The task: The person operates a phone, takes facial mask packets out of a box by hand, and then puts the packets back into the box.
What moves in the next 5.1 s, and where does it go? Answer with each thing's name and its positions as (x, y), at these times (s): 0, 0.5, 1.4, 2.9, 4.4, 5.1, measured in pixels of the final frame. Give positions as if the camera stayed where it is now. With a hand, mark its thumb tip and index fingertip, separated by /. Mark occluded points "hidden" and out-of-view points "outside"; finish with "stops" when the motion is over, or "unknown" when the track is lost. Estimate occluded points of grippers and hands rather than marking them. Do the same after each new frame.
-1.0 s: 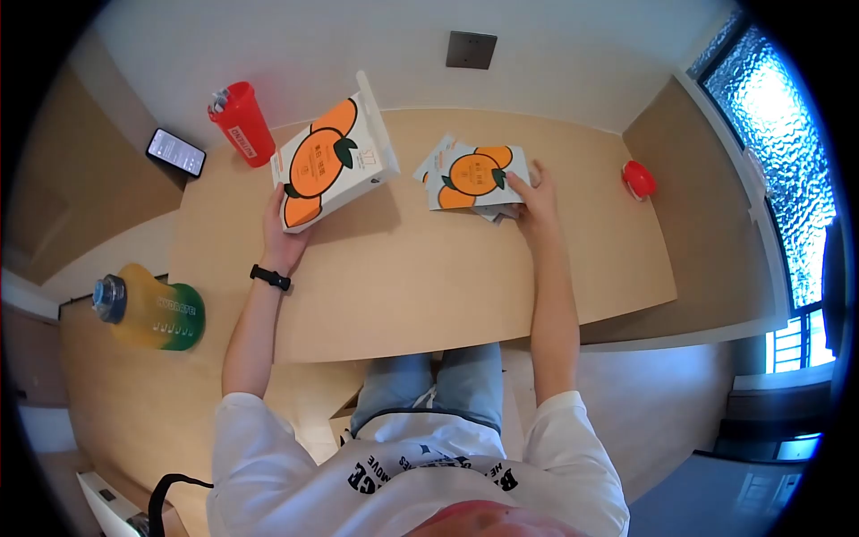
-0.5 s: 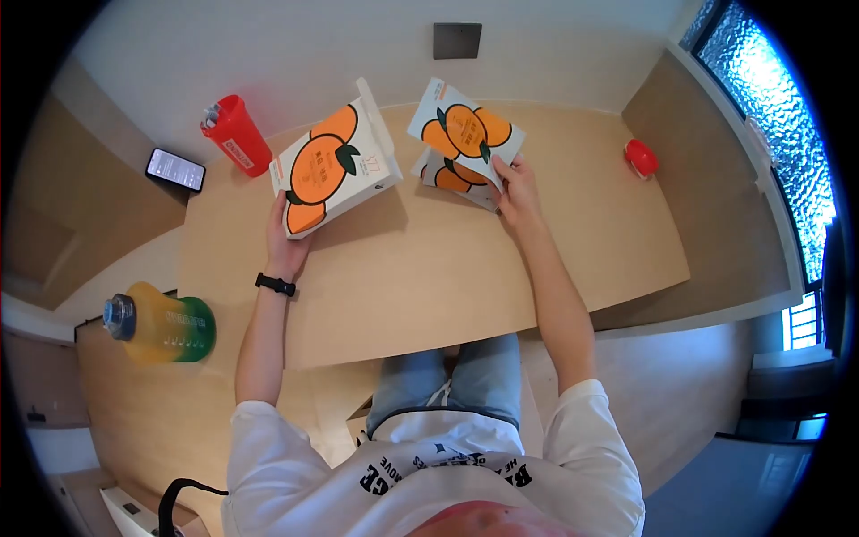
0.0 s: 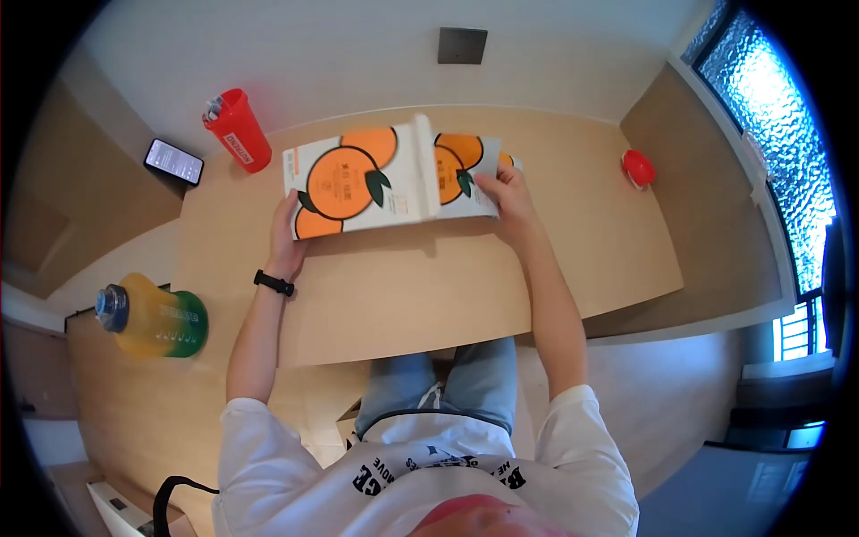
white mask box with orange print: (357, 180) (384, 197) (353, 170) (355, 174) (348, 170) (375, 205)
orange-print mask packet: (472, 179) (472, 179) (427, 191) hidden hidden hidden
left hand: (293, 194)/(309, 184) (309, 197)/(325, 185) (285, 189)/(306, 181) (289, 190)/(307, 180) (284, 192)/(303, 181) (312, 214)/(314, 194)
right hand: (477, 176)/(471, 169) (437, 192)/(444, 164) (477, 183)/(472, 174) (476, 190)/(501, 155) (484, 166)/(477, 160) (424, 202)/(421, 176)

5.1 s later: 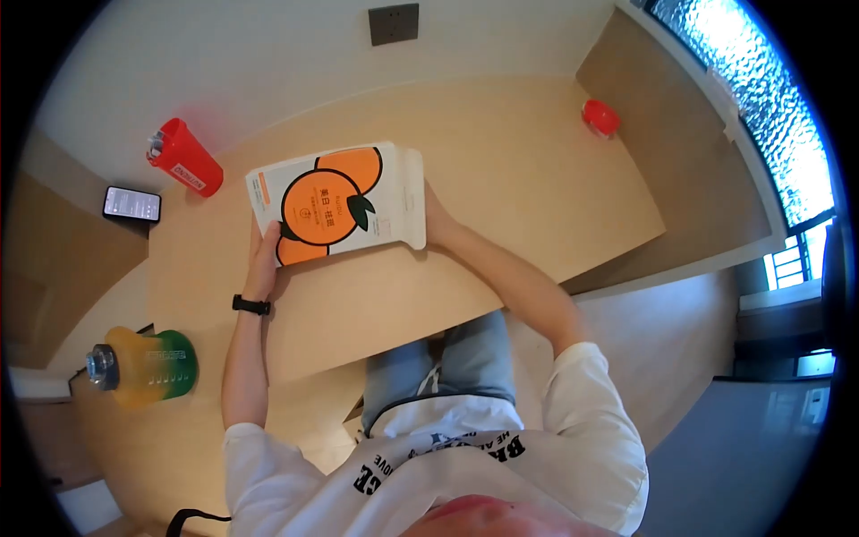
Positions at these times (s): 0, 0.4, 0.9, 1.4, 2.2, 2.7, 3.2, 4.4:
white mask box with orange print: (333, 204) (288, 183) (429, 87) (290, 39) (289, 183) (294, 175) (267, 168) (299, 169)
stack of orange-print mask packets: hidden hidden hidden (465, 153) (421, 142) stops
orange-print mask packet: hidden hidden hidden hidden (378, 156) (396, 145) hidden hidden
orange-print mask packet: hidden hidden hidden hidden hidden hidden (428, 138) (401, 167)
left hand: (272, 227)/(271, 207) (246, 216)/(258, 200) (377, 7)/(373, 20) (199, 59)/(222, 52) (249, 202)/(267, 187) (243, 205)/(262, 190) (231, 210)/(249, 191) (242, 202)/(262, 189)
right hand: (380, 194)/(372, 167) (429, 156)/(407, 146) (509, 153)/(455, 136) (456, 158)/(464, 148) (418, 152)/(419, 166) (430, 146)/(426, 154) (449, 143)/(478, 118) (432, 160)/(433, 143)

